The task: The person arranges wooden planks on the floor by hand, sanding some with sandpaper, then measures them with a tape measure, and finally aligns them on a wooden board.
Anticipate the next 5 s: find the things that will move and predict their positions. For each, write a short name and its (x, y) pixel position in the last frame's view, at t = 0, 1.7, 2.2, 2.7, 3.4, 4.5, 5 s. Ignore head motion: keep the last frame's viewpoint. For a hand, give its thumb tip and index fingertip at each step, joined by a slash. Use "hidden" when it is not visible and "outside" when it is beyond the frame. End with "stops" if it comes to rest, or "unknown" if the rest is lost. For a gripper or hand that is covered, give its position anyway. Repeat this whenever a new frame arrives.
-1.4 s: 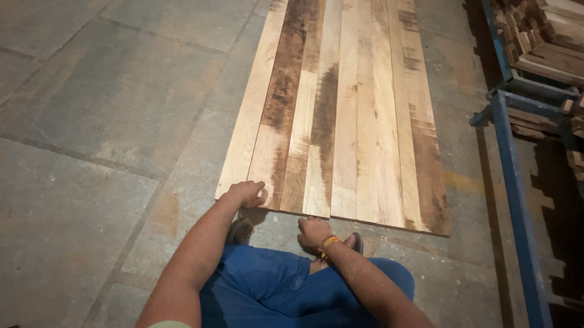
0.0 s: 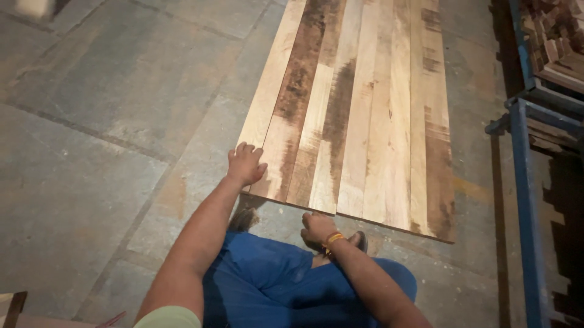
long pale wooden plank: hidden hidden hidden hidden (70, 130) (152, 120) (126, 185)
right hand: (303, 232)/(307, 222) (127, 257)/(123, 231) (105, 254)/(97, 231) (115, 258)/(109, 234) (235, 217)/(233, 202) (239, 224)/(238, 214) (136, 197)/(163, 189)

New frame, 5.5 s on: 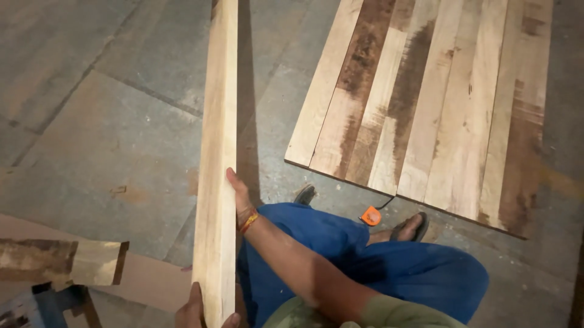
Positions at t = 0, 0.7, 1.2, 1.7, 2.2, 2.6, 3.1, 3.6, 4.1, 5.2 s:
long pale wooden plank: (218, 155) (246, 137) (269, 116) (291, 88) (291, 82) (286, 90) (288, 86) (291, 77) (291, 81) (296, 76)
right hand: (231, 167)/(206, 175) (240, 168)/(221, 171) (263, 145)/(240, 148) (275, 143)/(285, 135) (277, 138)/(285, 136) (332, 182)/(332, 180) (335, 207)/(334, 205) (317, 232)/(318, 222) stops

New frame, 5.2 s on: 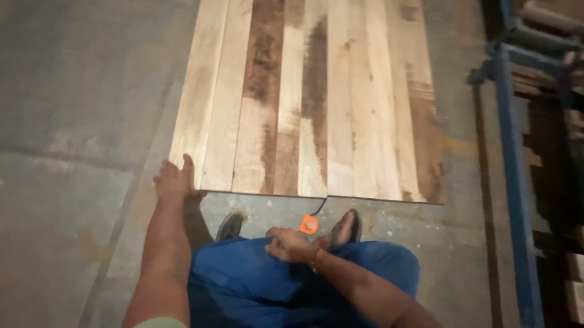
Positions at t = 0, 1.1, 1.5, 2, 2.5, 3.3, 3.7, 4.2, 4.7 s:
long pale wooden plank: (200, 91) (200, 133) (190, 146) (183, 150) (188, 133) (211, 98) stops
left hand: (204, 196)/(185, 153) (225, 190)/(214, 167) (203, 194)/(175, 157) (206, 196)/(180, 156) (206, 195)/(181, 154) (248, 196)/(243, 172) (281, 223)/(284, 192) (278, 225)/(280, 198) (275, 223)/(274, 198)
right hand: (267, 249)/(268, 239) (274, 243)/(274, 237) (276, 239)/(272, 234) (276, 242)/(269, 234) (274, 242)/(270, 236) (270, 237)/(268, 229) (267, 236)/(270, 232) (269, 239)/(270, 234) (270, 242)/(265, 233)

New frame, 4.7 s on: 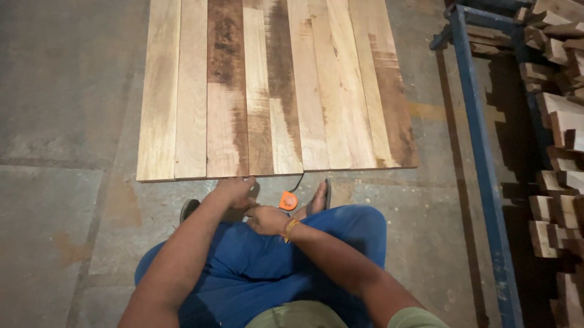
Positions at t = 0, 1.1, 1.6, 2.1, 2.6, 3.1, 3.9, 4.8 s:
right hand: (249, 223)/(244, 215) (251, 221)/(246, 215) (251, 218)/(249, 214) (249, 218)/(249, 212) (247, 217)/(246, 214) (246, 216)/(245, 212) (258, 212)/(257, 205) (265, 204)/(265, 196)

